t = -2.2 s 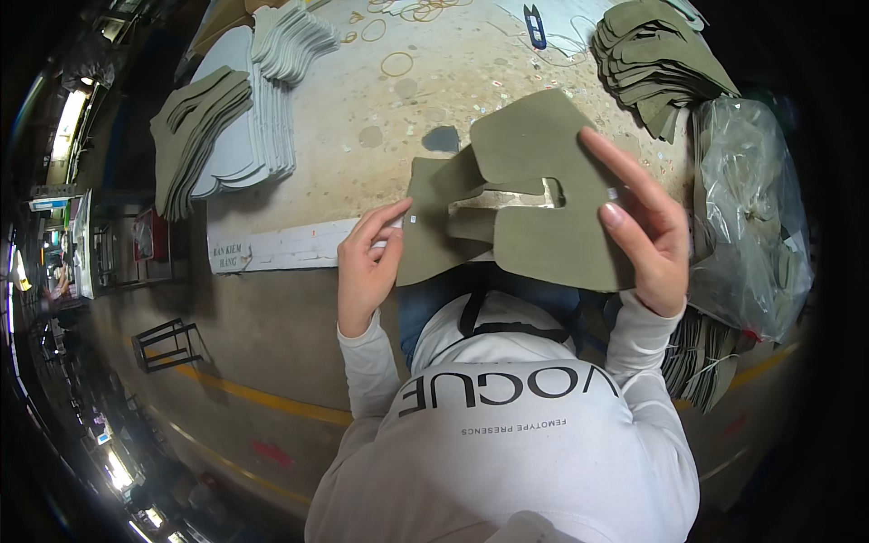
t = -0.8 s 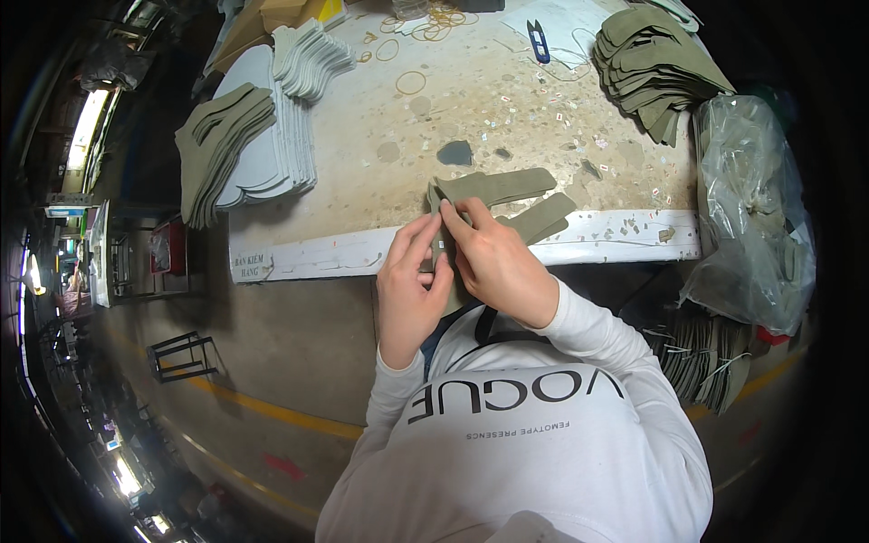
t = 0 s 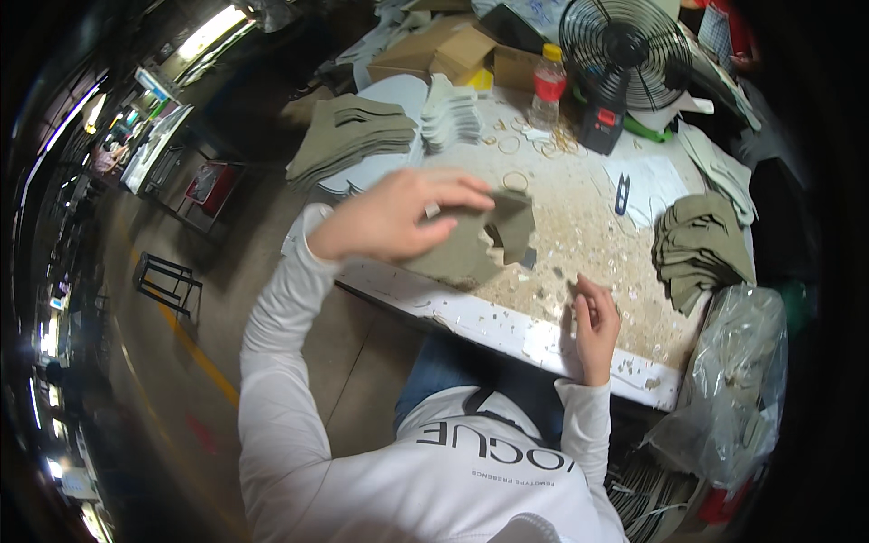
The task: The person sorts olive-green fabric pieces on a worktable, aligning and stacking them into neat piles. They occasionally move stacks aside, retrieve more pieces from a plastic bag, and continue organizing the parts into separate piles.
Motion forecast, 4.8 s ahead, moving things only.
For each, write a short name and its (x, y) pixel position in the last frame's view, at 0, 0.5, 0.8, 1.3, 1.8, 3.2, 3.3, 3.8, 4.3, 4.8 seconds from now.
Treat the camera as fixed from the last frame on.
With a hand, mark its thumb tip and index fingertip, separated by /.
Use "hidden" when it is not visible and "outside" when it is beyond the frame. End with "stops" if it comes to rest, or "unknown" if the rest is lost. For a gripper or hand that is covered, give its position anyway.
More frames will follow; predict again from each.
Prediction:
olive fabric pieces with slot: (468, 238) (349, 119) hidden hidden hidden hidden hidden hidden hidden hidden
stack of olive fabric pieces: (350, 138) (350, 138) (350, 138) (350, 138) (345, 136) (525, 197) (529, 265) (501, 280) (520, 339) (584, 414)
white tying string: hidden hidden hidden hidden hidden hidden hidden hidden (651, 207) (500, 289)
left hand: (447, 223)/(490, 203) (311, 146)/(322, 124) (303, 140)/(298, 134) (260, 161)/(286, 178) (273, 125)/(295, 172) (483, 175)/(495, 173) (493, 246)/(500, 231) (465, 267)/(473, 255) (476, 346)/(493, 286) (525, 433)/(577, 389)
right hand: (581, 299)/(580, 278) (580, 303)/(578, 283) (581, 303)/(578, 283) (578, 305)/(575, 286) (577, 305)/(574, 286) (576, 317)/(574, 299) (597, 317)/(599, 297) (480, 327)/(496, 272) (629, 235)/(634, 231) (512, 291)/(510, 283)

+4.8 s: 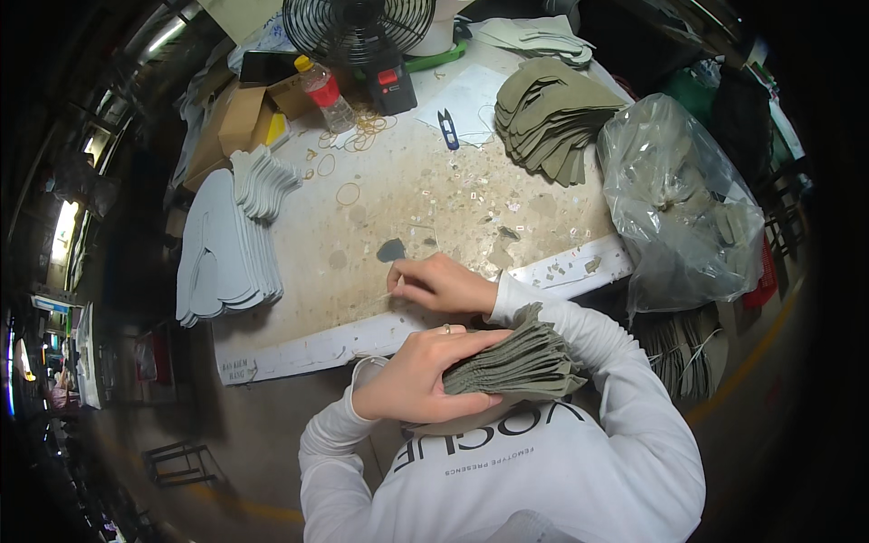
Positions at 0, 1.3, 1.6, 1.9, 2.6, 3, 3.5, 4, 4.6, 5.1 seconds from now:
stack of olive fabric pieces: (509, 364) (483, 333) (464, 311) (427, 294) (385, 309) stops
white tying string: (390, 295) hidden hidden (455, 268) (330, 323) (338, 335) (339, 322) (341, 307) (339, 311) (347, 309)
left hand: (487, 403)/(506, 334) (457, 339)/(453, 299) (424, 312)/(424, 282) (391, 296)/(387, 276) (335, 333)/(334, 335) (323, 329)/(323, 329) (343, 330)/(344, 324) (337, 315)/(342, 312) (339, 315)/(343, 317) (341, 306)/(347, 304)
right hand: (400, 289)/(394, 283) (495, 319)/(467, 294) (484, 311)/(465, 290) (468, 273)/(460, 276) (331, 310)/(337, 303) (348, 336)/(346, 327) (338, 318)/(337, 312) (338, 294)/(327, 279) (351, 314)/(350, 305) (353, 319)/(358, 304)

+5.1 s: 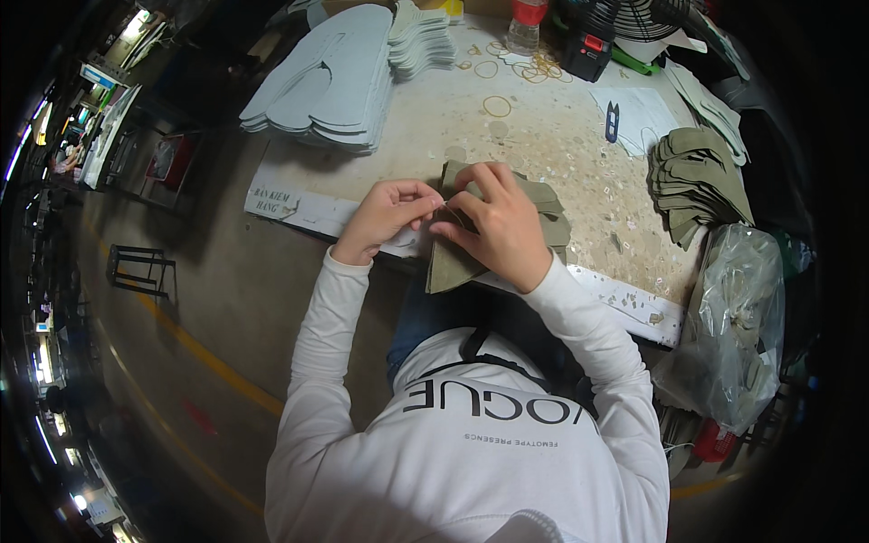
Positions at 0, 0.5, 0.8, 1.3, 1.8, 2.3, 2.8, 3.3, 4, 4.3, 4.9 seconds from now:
white tying string: (443, 206) (431, 199) (437, 198) (433, 200) (419, 199) (415, 198) (419, 199) (418, 202) (420, 206) (415, 204) (433, 200)
left hand: (435, 200)/(440, 202) (423, 192)/(424, 206) (420, 186)/(423, 208) (421, 197)/(417, 215) (419, 202)/(421, 202) (404, 203)/(413, 209) (410, 206)/(414, 218) (409, 207)/(410, 219) (408, 205)/(411, 216) (395, 193)/(395, 204) (405, 210)/(403, 218)
right hand: (447, 219)/(461, 208) (436, 173)/(441, 206) (441, 167)/(451, 204) (442, 172)/(449, 207) (431, 190)/(431, 193) (439, 219)/(435, 208) (435, 213)/(439, 209) (429, 214)/(441, 211) (426, 212)/(437, 202) (434, 206)/(442, 198) (445, 202)/(449, 194)

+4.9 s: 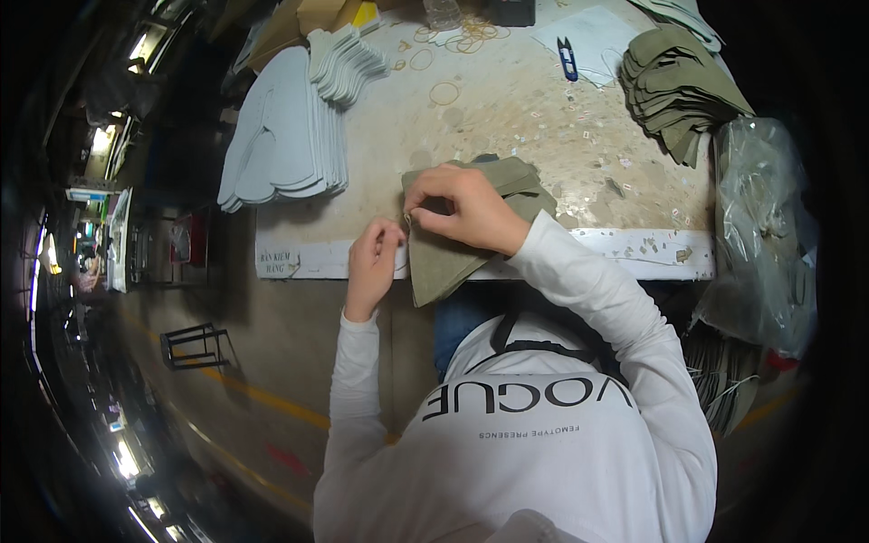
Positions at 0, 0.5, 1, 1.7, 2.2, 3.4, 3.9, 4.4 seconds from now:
stack of olive fabric pieces: (470, 227) (505, 217) (604, 221) (675, 395) (738, 385) (707, 372) (699, 367) (675, 352)
tied bundle of olive fabric pieces: (722, 380) (722, 380) (722, 380) (722, 380) (722, 380) (727, 422) hidden hidden
white tying string: (409, 217) (472, 223) (612, 236) (683, 391) (754, 406) hidden hidden hidden
left hand: (394, 231)/(396, 238) (465, 273)/(435, 223) (540, 267)/(550, 229) (583, 249)/(594, 208) unknown
right hand: (421, 215)/(422, 205) (542, 280)/(544, 266) (591, 264)/(629, 196) (676, 400)/(699, 376) (755, 410)/(747, 399) (713, 455)/(719, 434) (653, 395)/(652, 383) (646, 355)/(647, 345)

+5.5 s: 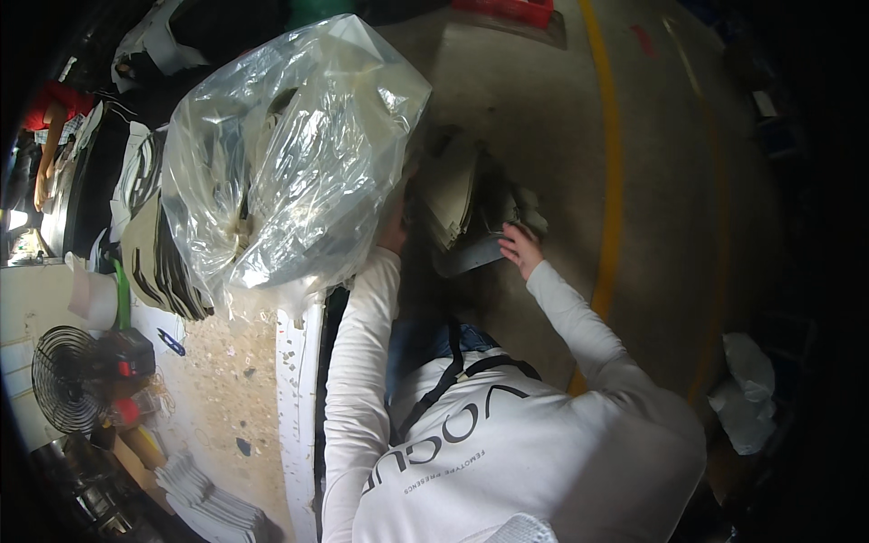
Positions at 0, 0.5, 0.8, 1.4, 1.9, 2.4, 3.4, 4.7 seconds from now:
tied bundle of olive fabric pieces: (513, 210) (525, 198) (534, 188) (558, 161) (491, 211) (480, 225) stops
clear plastic bag of fabric pieces: (292, 163) (292, 163) (292, 163) (292, 163) (292, 163) (292, 163) (289, 154) (319, 129)
olive fabric bundle with yellow rubber band: hidden hidden hidden hidden hidden hidden (273, 190) (354, 86)
left hand: (408, 173)/(408, 169) (413, 190)/(392, 177) (421, 236)/(404, 218) (459, 228)/(448, 192) (457, 238)/(451, 206) (442, 304)/(440, 278) (313, 381)/(304, 369) (316, 382)/(305, 367)
right hand: (503, 225)/(515, 221) (479, 182)/(493, 145) (447, 199)/(465, 147) (558, 180)/(573, 163) (499, 217)/(498, 202) (409, 102)/(390, 91) (297, 228)/(262, 197) (357, 90)/(356, 40)

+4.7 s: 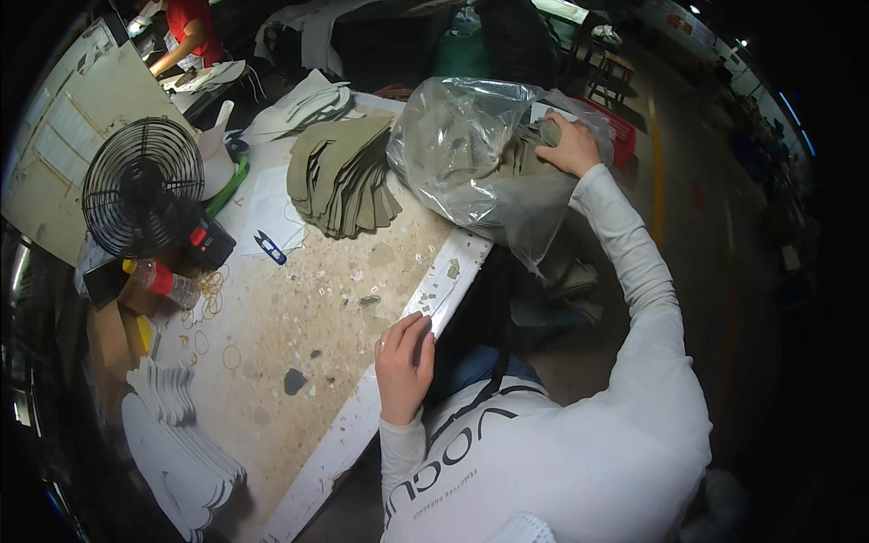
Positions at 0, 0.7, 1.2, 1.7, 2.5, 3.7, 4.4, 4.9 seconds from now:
olive fabric bundle with yellow rubber band: (530, 147) (272, 331) (251, 408) (256, 419) (262, 402) (272, 392) (295, 397) (286, 390)
white tying string: hidden hidden (235, 419) (237, 413) (247, 427) (190, 385) hidden hidden
left hand: (429, 337)/(427, 319) (238, 434)/(261, 373) (258, 463)/(254, 456) (263, 439)/(251, 442) (249, 429)/(249, 433) (266, 423)/(254, 424) (319, 423)/(266, 426) (325, 402)/(263, 413)
right hand: (539, 148)/(547, 118) (310, 360)/(281, 397) (325, 396)/(288, 406) (233, 403)/(215, 406) (252, 418)/(244, 415) (177, 330)/(174, 340) (260, 200)/(252, 190) (320, 405)/(305, 397)

